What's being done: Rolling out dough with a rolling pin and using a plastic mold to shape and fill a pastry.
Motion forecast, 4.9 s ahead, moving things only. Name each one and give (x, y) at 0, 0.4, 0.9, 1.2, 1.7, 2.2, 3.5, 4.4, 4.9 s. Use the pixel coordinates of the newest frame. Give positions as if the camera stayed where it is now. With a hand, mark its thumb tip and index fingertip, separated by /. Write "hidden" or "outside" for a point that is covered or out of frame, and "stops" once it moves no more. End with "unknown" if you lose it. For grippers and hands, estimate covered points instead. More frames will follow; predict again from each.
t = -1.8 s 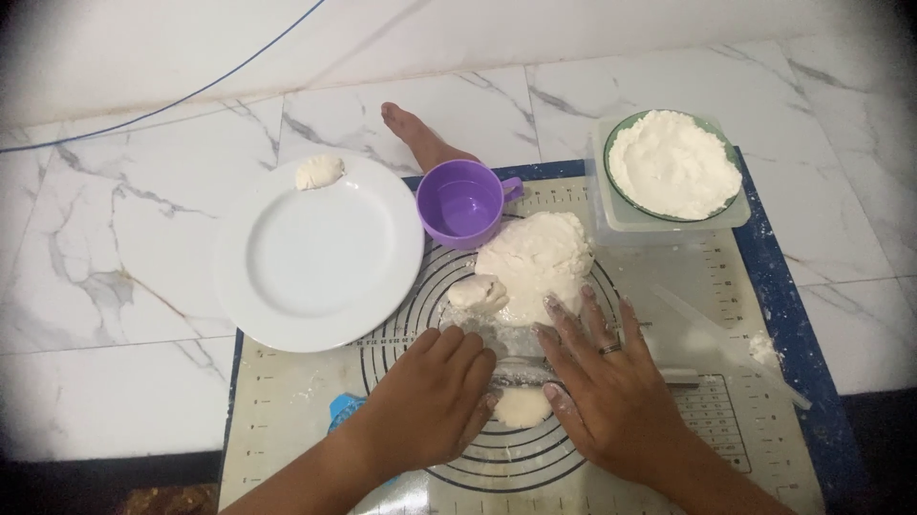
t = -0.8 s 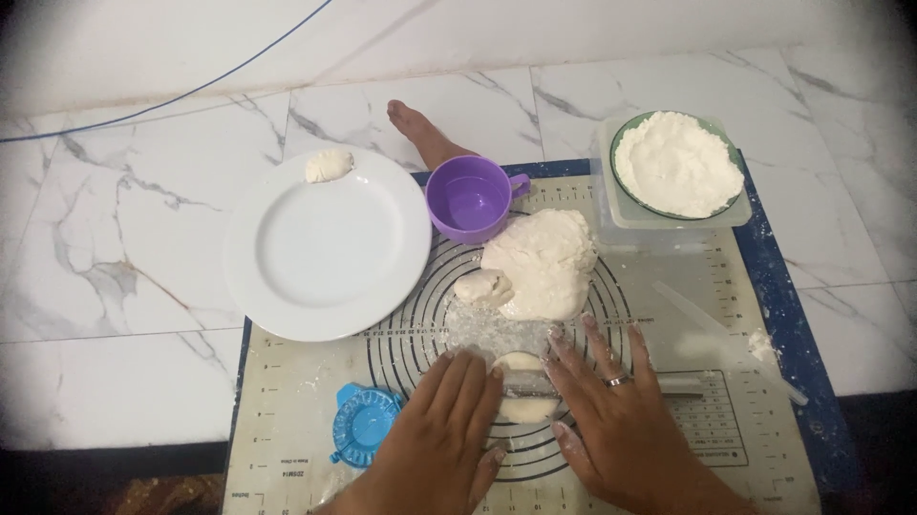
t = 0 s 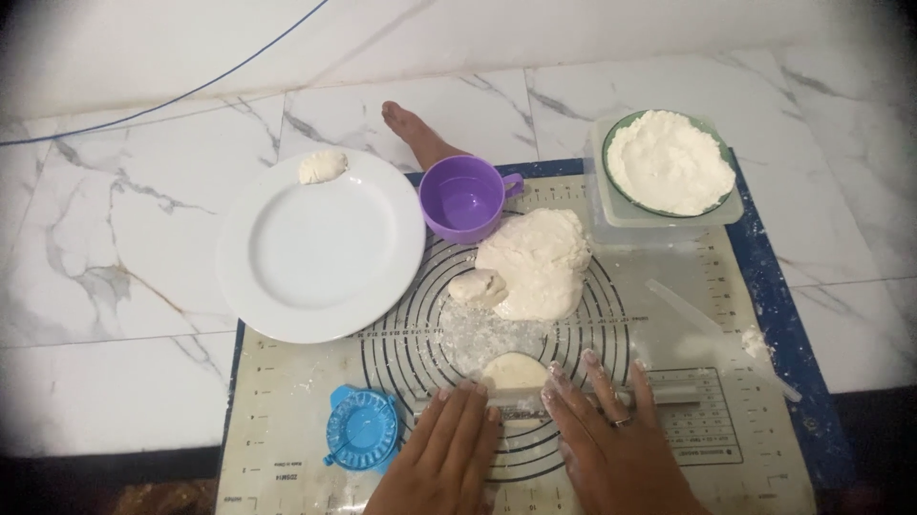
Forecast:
steel rolling pin: (549, 402) (564, 423) (564, 435) (562, 436) (547, 403) (543, 341) (546, 353) (547, 363) (548, 375)
left hand: (500, 480)/(492, 412) (501, 384)/(503, 338) (505, 385)/(506, 363) (514, 388)/(522, 366) (448, 386)/(464, 349) (492, 339)/(491, 302) (487, 363)/(505, 305) (487, 391)/(506, 328) (490, 423)/(511, 351)
right hand: (560, 447)/(549, 398) (577, 441)/(574, 428) (571, 451)/(570, 439) (569, 450)/(569, 440) (594, 410)/(559, 389) (578, 366)/(549, 326) (568, 339)/(565, 307) (565, 356)/(565, 316) (562, 379)/(558, 324)

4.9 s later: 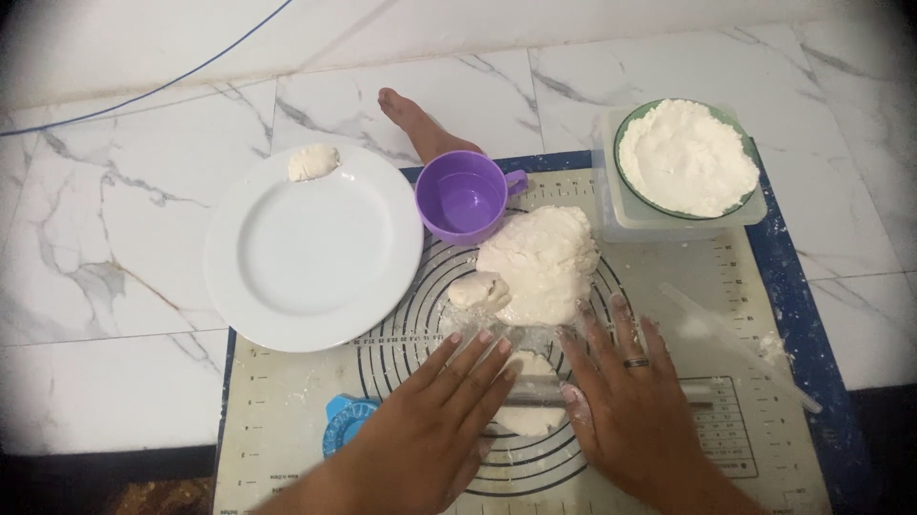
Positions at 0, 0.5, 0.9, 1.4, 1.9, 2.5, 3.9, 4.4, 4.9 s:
steel rolling pin: (553, 392) (556, 407) (559, 420) (568, 455) (562, 463) (578, 499) (559, 403) (561, 424) (563, 441)
flat round piece of dough: (527, 395) (529, 395) (525, 395) (535, 403) (540, 409) (544, 432) (535, 428) stops
left hand: (491, 448)/(513, 368) (494, 473)/(512, 403) (499, 508)/(518, 433) (510, 393)/(507, 366) (516, 403)/(512, 378) outside/(513, 453) (505, 423)/(509, 355) (505, 473)/(511, 390) outside/(516, 437)
right hand: (567, 393)/(564, 334) (565, 423)/(565, 363) (568, 444)/(563, 393) (575, 465)/(572, 445) (573, 473)/(567, 453) (580, 507)/(584, 489) (572, 393)/(570, 326) (573, 421)/(574, 356) (564, 475)/(574, 398)

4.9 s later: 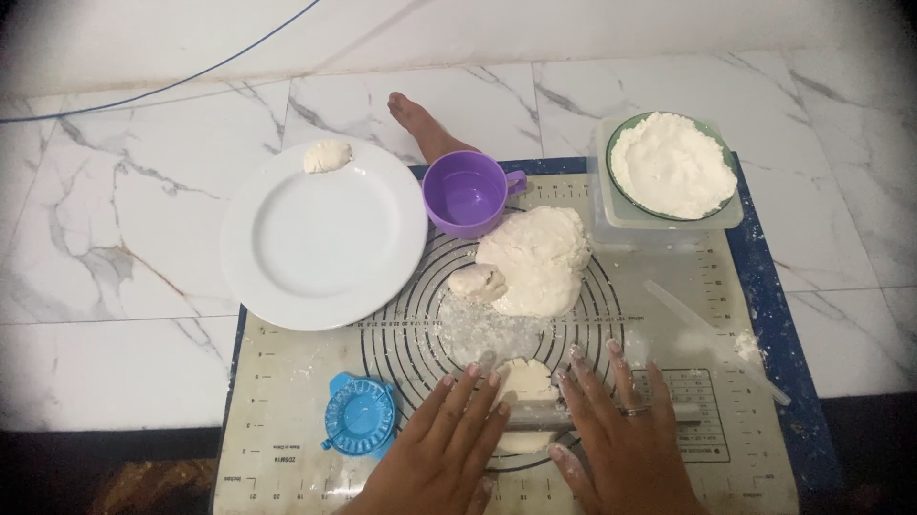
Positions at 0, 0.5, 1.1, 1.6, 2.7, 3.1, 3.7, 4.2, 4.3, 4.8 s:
steel rolling pin: (549, 415) (551, 433) (554, 441) (600, 344) (601, 340) (605, 336) (582, 362) (551, 350) (550, 350) (545, 377)
flat round piece of dough: (523, 405) (518, 404) (517, 403) (530, 408) (534, 409) (533, 402) (529, 389) (527, 385) (525, 382) (526, 391)
left hand: (500, 482)/(506, 409) (497, 495)/(503, 442) (487, 487)/(499, 463) (516, 413)/(490, 360) (522, 399)/(513, 391) (522, 410)/(515, 396) (493, 443)/(487, 388) (500, 357)/(514, 295) (501, 358)/(514, 291) (503, 391)/(503, 326)
right hand: (549, 447)/(561, 377) (546, 488)/(567, 416) (575, 466)/(566, 431) (624, 372)/(628, 338) (624, 372)/(631, 336) (627, 368)/(639, 335) (606, 389)/(600, 351) (574, 363)/(565, 341) (578, 343)/(577, 307) (562, 390)/(566, 334)

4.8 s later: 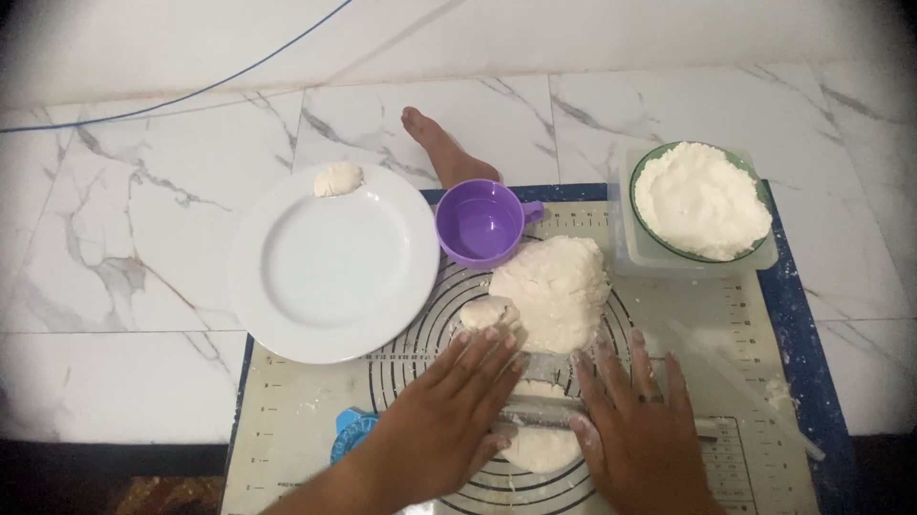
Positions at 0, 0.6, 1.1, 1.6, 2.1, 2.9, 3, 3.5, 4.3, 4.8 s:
steel rolling pin: (559, 413) (561, 447) (561, 457) (560, 470) (569, 414) (547, 424) (550, 436) (551, 466) (552, 470) (681, 370)
blue plastic dumpling mold: (357, 438) (357, 438) (357, 438) (357, 438) (357, 438) (357, 438) (357, 438) (357, 438) (357, 438) (372, 467)
left hand: (515, 434)/(515, 360) (504, 500)/(515, 419) outside/(517, 457) outside/(515, 467) (509, 431)/(487, 362) (512, 484)/(497, 392) (512, 502)/(497, 412) outside/(498, 469) outside/(492, 487) (368, 472)/(329, 438)
right hand: (575, 422)/(581, 362) (560, 498)/(586, 415) (601, 480)/(589, 447) (585, 500)/(586, 460) (592, 427)/(574, 392) (563, 435)/(576, 359) (563, 457)/(578, 383) outside/(585, 447) (578, 514)/(579, 467) (710, 436)/(717, 388)

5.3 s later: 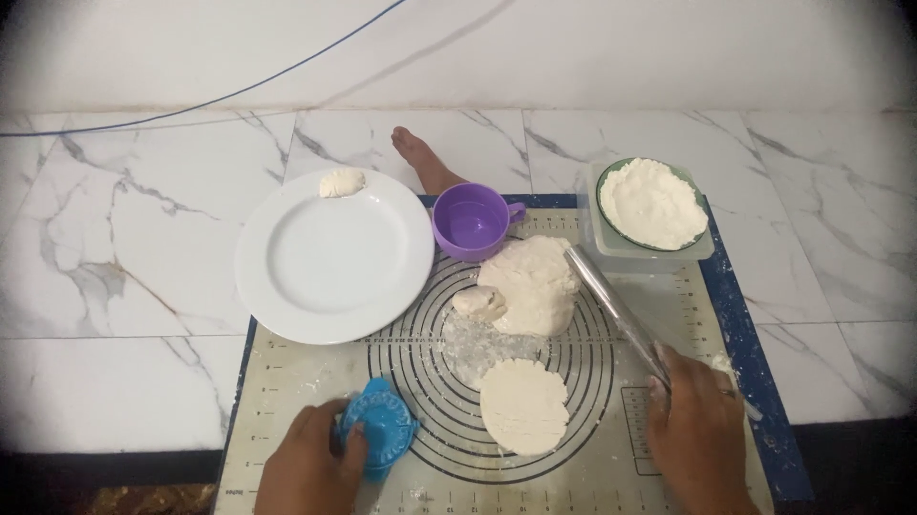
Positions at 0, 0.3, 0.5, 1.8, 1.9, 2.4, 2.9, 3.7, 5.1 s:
flat round piece of dough: (523, 406) (523, 406) (511, 414) (534, 427) (532, 428) (527, 422) (536, 425) (528, 437) (512, 339)
blue plastic dumpling mold: (378, 428) (419, 362) (462, 295) (456, 290) (456, 289) (456, 289) (459, 288) (461, 288) hidden
left hand: (356, 439)/(345, 412) (399, 353)/(398, 330) (444, 282)/(449, 262) (447, 276)/(450, 256) (448, 277)/(449, 255) (448, 276)/(452, 257) (450, 278)/(453, 258) (453, 278)/(457, 257) (470, 364)/(507, 298)
right hand: (658, 388)/(665, 351) (587, 410)/(595, 366) (492, 469)/(507, 378) (530, 413)/(520, 397) (537, 430)/(510, 403) (541, 425)/(503, 395) (554, 434)/(526, 408) (544, 449)/(524, 422) (519, 319)/(526, 279)

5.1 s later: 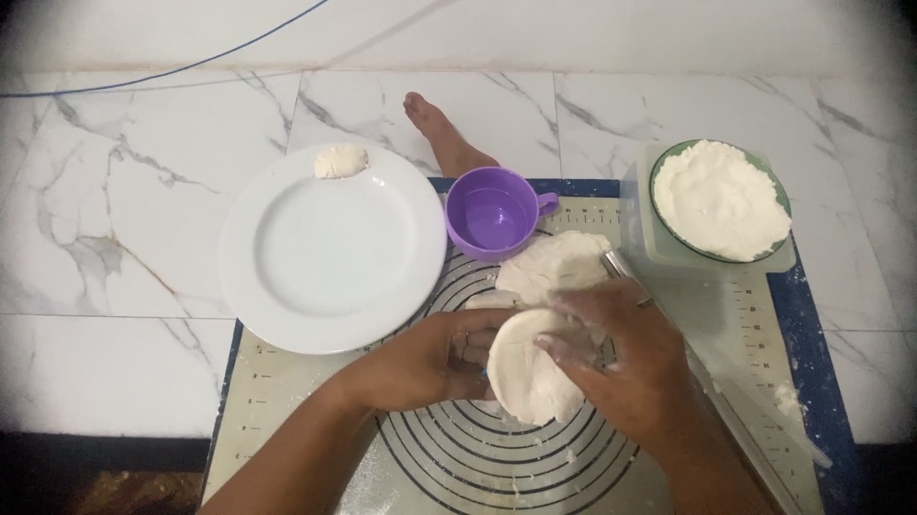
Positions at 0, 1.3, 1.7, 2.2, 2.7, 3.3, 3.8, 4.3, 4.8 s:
flat round piece of dough: (536, 366) (538, 318) (521, 312) (533, 304) (519, 312) (529, 307) (528, 329) (559, 387) hidden
blue plastic dumpling mold: hidden (491, 320) (490, 317) (505, 323) (496, 339) (492, 347) (434, 293) (500, 350) (491, 348)
left hand: (485, 403)/(532, 318) (473, 362)/(487, 321) (486, 365)/(488, 334) (475, 332)/(475, 317) (499, 378)/(505, 326) (497, 376)/(495, 332) (441, 311)/(452, 281) (489, 371)/(509, 339) (488, 361)/(506, 337)
right hand: (546, 346)/(559, 301) (540, 338)/(548, 290) (516, 375)/(521, 311) (517, 364)/(526, 297) (515, 380)/(508, 325) (537, 347)/(525, 294) (546, 336)/(539, 310) (540, 350)/(533, 296) (517, 355)/(502, 323)

